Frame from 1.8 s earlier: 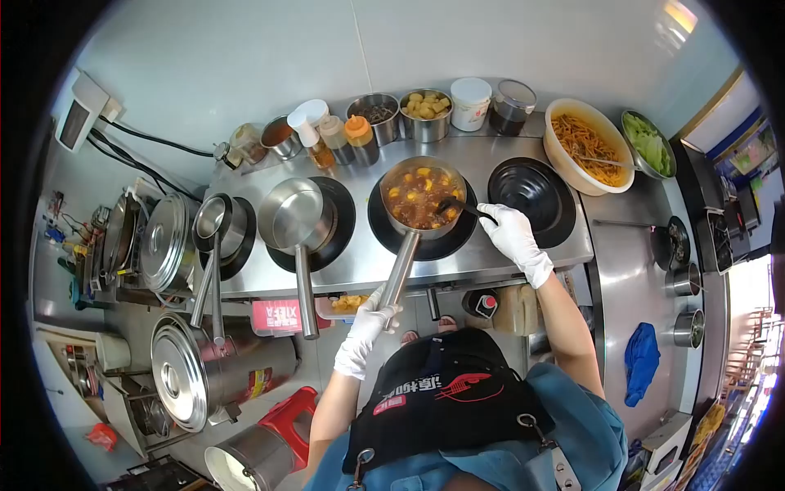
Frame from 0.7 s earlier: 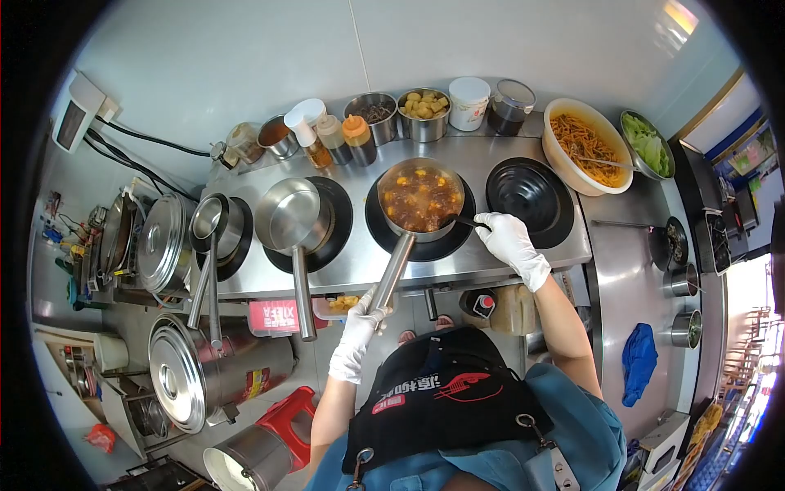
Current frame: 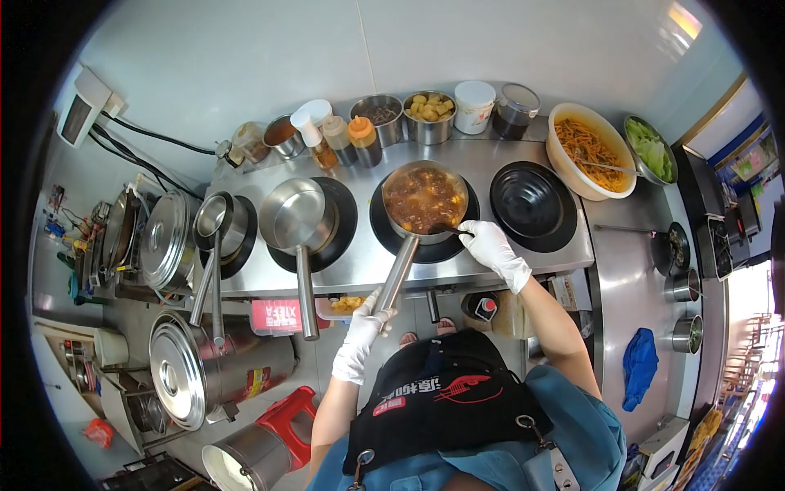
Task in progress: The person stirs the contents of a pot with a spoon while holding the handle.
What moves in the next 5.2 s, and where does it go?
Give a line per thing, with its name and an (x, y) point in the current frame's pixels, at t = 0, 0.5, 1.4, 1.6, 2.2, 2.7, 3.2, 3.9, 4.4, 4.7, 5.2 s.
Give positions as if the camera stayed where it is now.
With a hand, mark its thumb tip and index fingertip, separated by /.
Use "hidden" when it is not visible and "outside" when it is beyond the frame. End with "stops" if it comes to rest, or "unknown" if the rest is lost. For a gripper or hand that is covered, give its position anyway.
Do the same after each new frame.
black spoon: (454, 230) (414, 211) (470, 216) (471, 223) (439, 230) (414, 207) (459, 202) (468, 227) (437, 231) (415, 217) (438, 191)
right hand: (462, 237)/(462, 230) (427, 223)/(428, 215) (489, 226)/(487, 216) (485, 231)/(483, 223) (447, 236)/(447, 229) (426, 218)/(427, 209) (475, 217)/(475, 206) (480, 232)/(480, 225) (447, 238)/(447, 231) (428, 228)/(429, 221) (456, 212)/(457, 202)

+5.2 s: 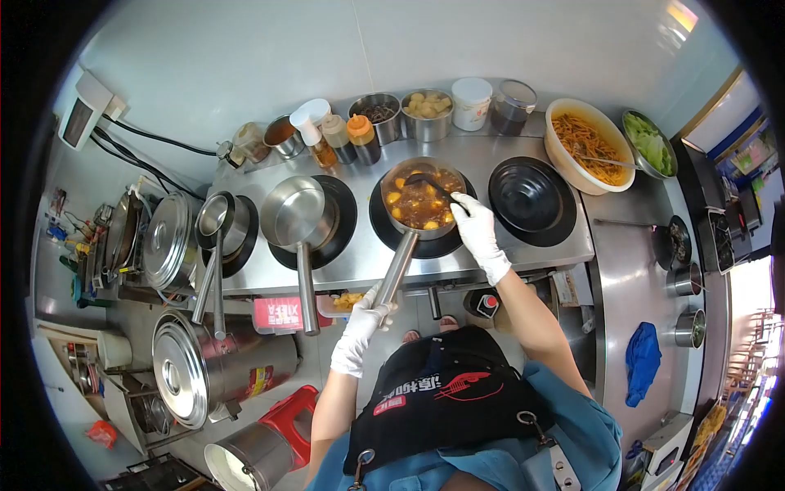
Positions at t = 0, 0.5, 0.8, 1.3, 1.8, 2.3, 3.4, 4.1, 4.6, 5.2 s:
black spoon: (435, 185) (467, 197) (466, 196) (467, 211) (457, 220) (424, 224) (449, 176) (465, 218) (449, 221) (415, 207)
right hand: (454, 206)/(454, 197) (488, 226)/(488, 214) (487, 227)/(486, 214) (488, 227)/(487, 214) (469, 225)/(470, 219) (436, 233)/(438, 225) (474, 199)/(474, 188) (485, 232)/(483, 221) (467, 224)/(467, 223) (426, 221)/(428, 214)

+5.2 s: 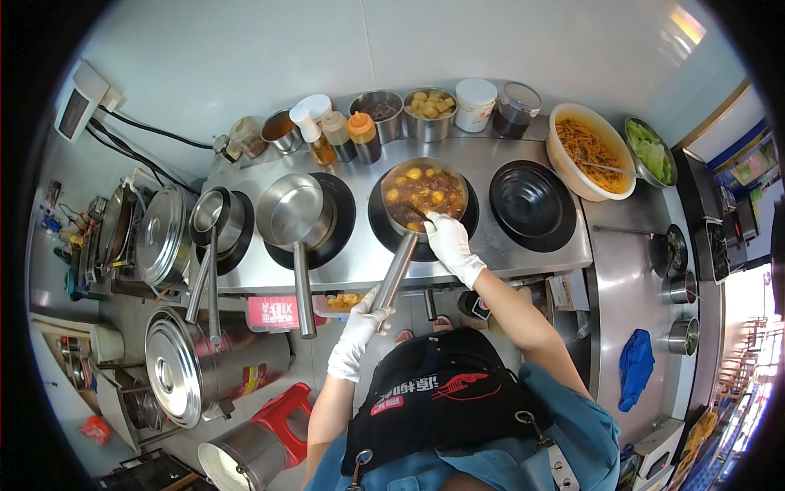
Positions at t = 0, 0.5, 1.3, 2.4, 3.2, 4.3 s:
black spoon: (416, 210) (422, 186) (464, 225) (424, 183) (465, 215) (438, 229)
right hand: (427, 224)/(429, 217) (438, 203)/(438, 193) (478, 232)/(478, 225) (438, 197)/(438, 187) (483, 229)/(482, 218) (447, 237)/(449, 233)

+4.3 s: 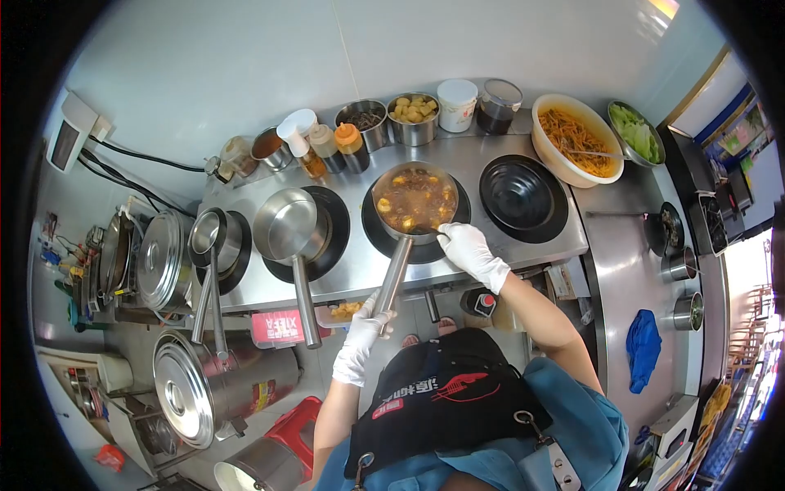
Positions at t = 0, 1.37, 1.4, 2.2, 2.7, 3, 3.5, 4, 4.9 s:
black spoon: (430, 230) (451, 223) (451, 224) (448, 228) (423, 228) (405, 212) (414, 195) (462, 212) (429, 228)
right hand: (440, 237)/(442, 233) (470, 237)/(469, 224) (471, 239)/(470, 226) (462, 235)/(462, 230) (435, 240)/(435, 231) (418, 228)/(419, 219) (430, 210)/(430, 200) (478, 222)/(476, 210) (440, 235)/(441, 230)

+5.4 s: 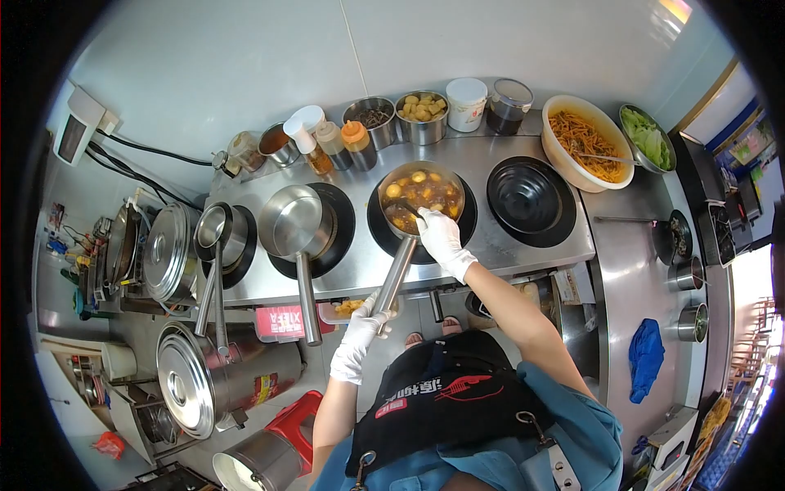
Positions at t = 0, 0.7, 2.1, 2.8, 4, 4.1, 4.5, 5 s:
black spoon: (410, 209) (457, 198) (465, 215) (476, 209) (451, 225) (450, 225) (433, 230) (413, 215)
right hand: (419, 221)/(421, 213) (475, 223)/(476, 211) (483, 236)/(482, 225) (500, 232)/(499, 220) (461, 232)/(462, 225) (459, 233)/(460, 227) (444, 237)/(445, 230) (424, 225)/(427, 218)

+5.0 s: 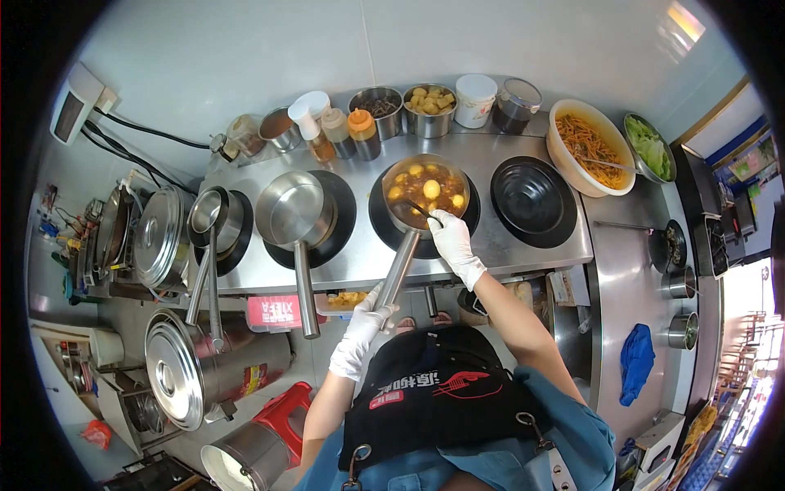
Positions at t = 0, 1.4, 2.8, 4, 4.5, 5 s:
black spoon: (418, 209) (453, 224) (459, 214) hidden (467, 222) (463, 226)
right hand: (429, 219)/(432, 212) (464, 231)/(464, 226) (478, 233)/(479, 221) unknown

